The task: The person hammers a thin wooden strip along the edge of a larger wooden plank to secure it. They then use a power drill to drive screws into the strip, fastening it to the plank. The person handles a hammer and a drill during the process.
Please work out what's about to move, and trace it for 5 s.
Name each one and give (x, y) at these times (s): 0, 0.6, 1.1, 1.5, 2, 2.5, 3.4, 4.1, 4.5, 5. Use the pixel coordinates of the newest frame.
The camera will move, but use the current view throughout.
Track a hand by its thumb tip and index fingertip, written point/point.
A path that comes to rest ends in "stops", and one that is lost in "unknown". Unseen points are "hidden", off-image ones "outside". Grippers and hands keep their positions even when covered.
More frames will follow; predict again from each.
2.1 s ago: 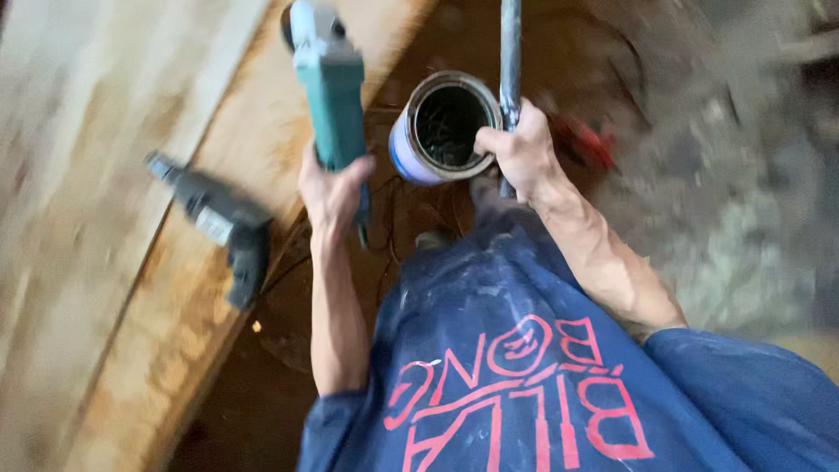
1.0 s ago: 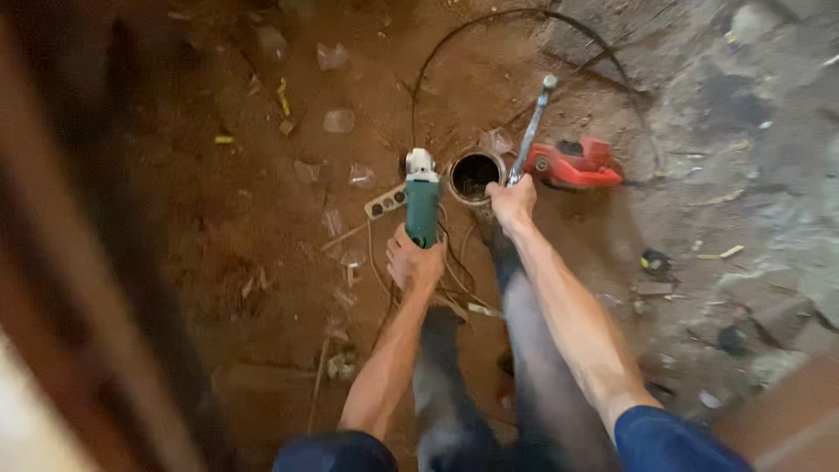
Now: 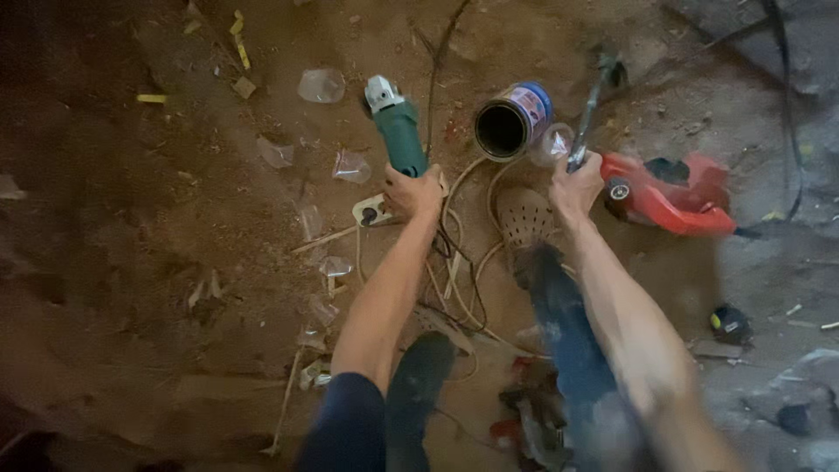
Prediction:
green angle grinder: (399, 128) (433, 126) (433, 126) (433, 126) (433, 126) (433, 126) (427, 126) (418, 205) (376, 464) (384, 360)
claw hammer: (590, 111) (563, 138) stops
left hand: (436, 167)/(384, 164) (425, 172)/(406, 153) (470, 328)/(449, 300) outside outside outside (451, 250)/(444, 235) (386, 258)/(376, 246) outside/(316, 381) (378, 381)/(330, 329)
right hand: (563, 153)/(580, 155) (546, 201)/(570, 183) (484, 322)/(497, 307) outside/(473, 444) outside outside (448, 185)/(461, 163) (418, 277)/(441, 245) outside (380, 446)/(405, 412)

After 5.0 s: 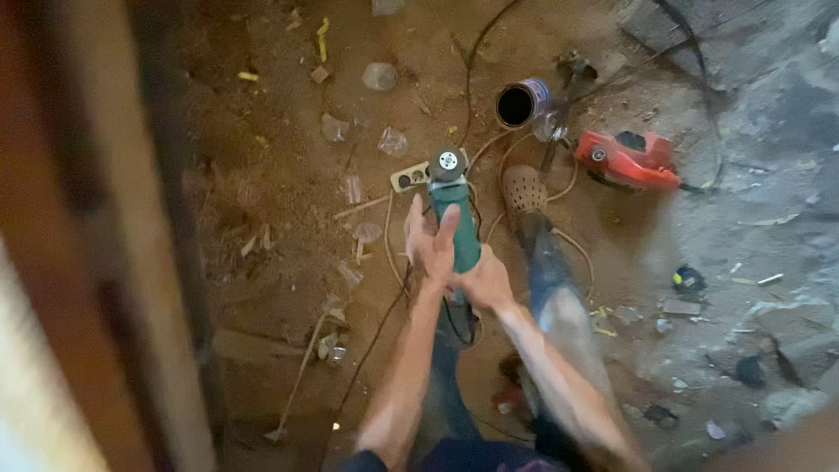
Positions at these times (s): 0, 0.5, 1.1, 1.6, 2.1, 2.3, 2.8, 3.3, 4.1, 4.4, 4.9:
green angle grinder: (454, 212) (431, 86) (435, 101) stops
claw hammer: (561, 111) (561, 111) (561, 111) (561, 111) (561, 111) (561, 111) (561, 111) (561, 111) (561, 111) (562, 119) (572, 87)
dark grey power drill: outside outside outside outside outside outside (332, 449) (477, 269) (475, 217) stops
left hand: (457, 209)/(416, 194) (455, 180)/(446, 182) (458, 220)/(475, 213) outside outside outside outside (500, 308)/(487, 276) (507, 227)/(499, 214) (502, 212)/(493, 202) (504, 208)/(495, 197)
right hand: (447, 274)/(460, 263) (439, 130)/(459, 107) (456, 243)/(457, 238) (354, 412)/(360, 384) outside outside outside (463, 290)/(500, 271) (513, 182)/(531, 177) (546, 136)/(559, 134) (532, 117)/(544, 122)

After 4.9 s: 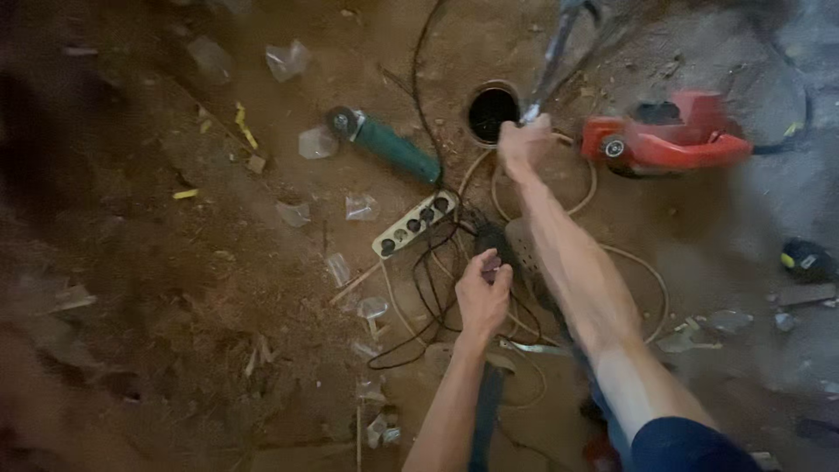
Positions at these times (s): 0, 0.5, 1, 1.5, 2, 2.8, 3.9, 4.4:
open blue tin can: (494, 113) (514, 88) stops
claw hammer: (548, 72) (582, 261) hidden hidden outside outside hidden hidden
left hand: (506, 265)/(492, 249) (519, 422)/(508, 392) outside outside outside outside outside outside
right hand: (512, 122)/(531, 122) (542, 291)/(558, 296) unknown

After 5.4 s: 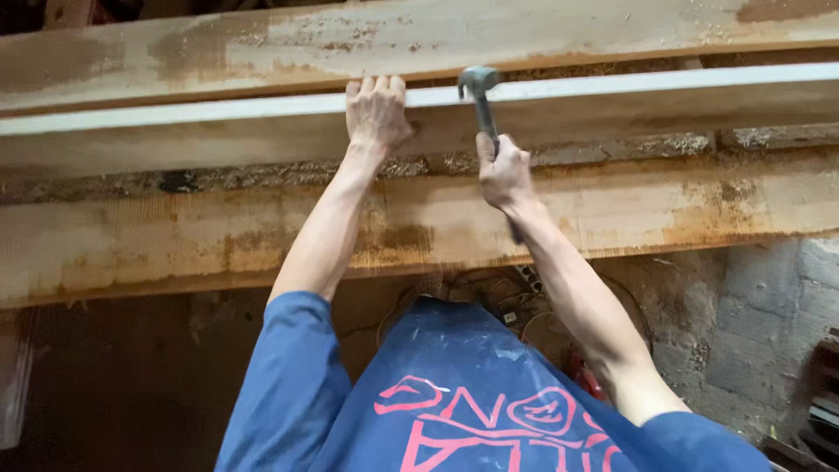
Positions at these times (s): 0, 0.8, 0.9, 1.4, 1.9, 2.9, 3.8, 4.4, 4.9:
claw hammer: (492, 138) (399, 138) (400, 148) (391, 95) (360, 89) (199, 152) (118, 124) (2, 129) outside
pale wooden plank with white edge: (426, 121) (353, 130) (353, 134) (356, 127) (334, 130) (295, 125) (291, 123) (234, 124) (211, 122)
left hand: (400, 119)/(392, 95) (329, 112)/(328, 102) (332, 118)/(311, 110) (326, 114)/(313, 103) (291, 123)/(266, 103) (187, 128)/(147, 106) (121, 126)/(94, 110) (22, 140)/(7, 118) outside
right hand: (482, 137)/(487, 157) (386, 131)/(393, 147) (398, 137)/(396, 169) (381, 118)/(378, 143) (341, 127)/(351, 145) (196, 141)/(206, 179) (108, 148)/(141, 175) outside/(10, 156) outside/(9, 183)

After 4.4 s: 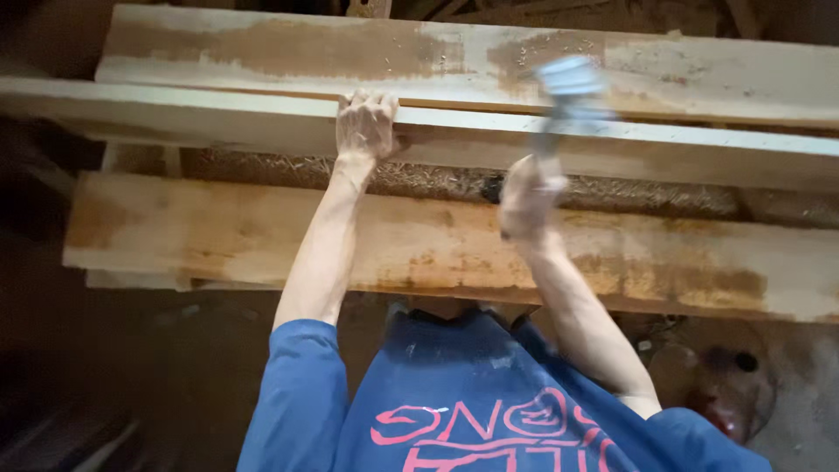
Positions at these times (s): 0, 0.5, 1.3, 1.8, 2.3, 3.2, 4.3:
claw hammer: (544, 147) (458, 168) (402, 97) (282, 145) (268, 144) (227, 127) (94, 106)
pale wooden plank with white edge: (610, 147) (590, 141) (547, 145) (502, 138) (481, 150) (395, 157) (342, 132)
left hand: (394, 133)/(389, 111) (378, 115)/(387, 105) (304, 130)/(277, 94) (241, 105)/(238, 88) (222, 114)/(209, 85) (130, 95)/(114, 77) outside/(28, 82)
right hand: (520, 153)/(501, 166) (454, 158)/(452, 185) (383, 135)/(386, 158) (275, 130)/(299, 162) (254, 134)/(278, 158) (217, 138)/(253, 165) (93, 105)/(130, 144)

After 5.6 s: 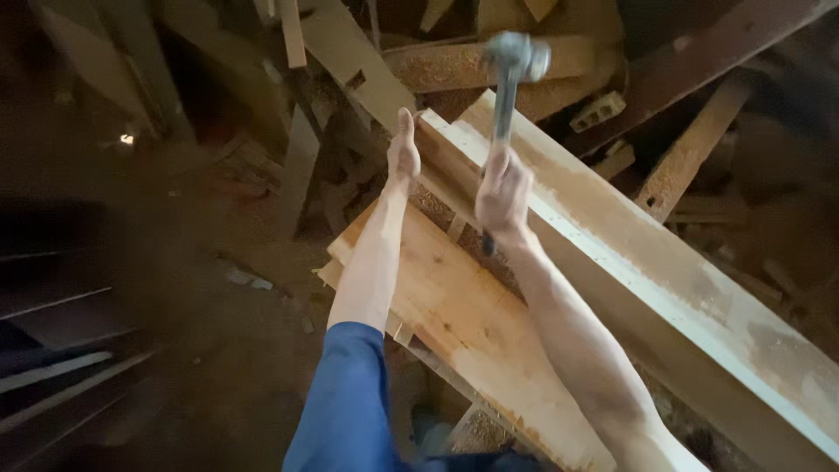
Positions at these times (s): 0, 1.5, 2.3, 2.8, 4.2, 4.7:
claw hammer: (499, 138) (598, 292) (831, 452) outside outside outside
pale wooden plank with white edge: (649, 315) (776, 428) outside outside outside outside
left hand: (402, 111)/(413, 107) (493, 164)/(479, 173) (665, 303)/(640, 304) (691, 326)/(659, 321) (780, 398)/(739, 389) (815, 420)/(773, 407)
right hand: (496, 144)/(478, 170) (606, 304)/(586, 310) outside/(761, 454) outside outside outside

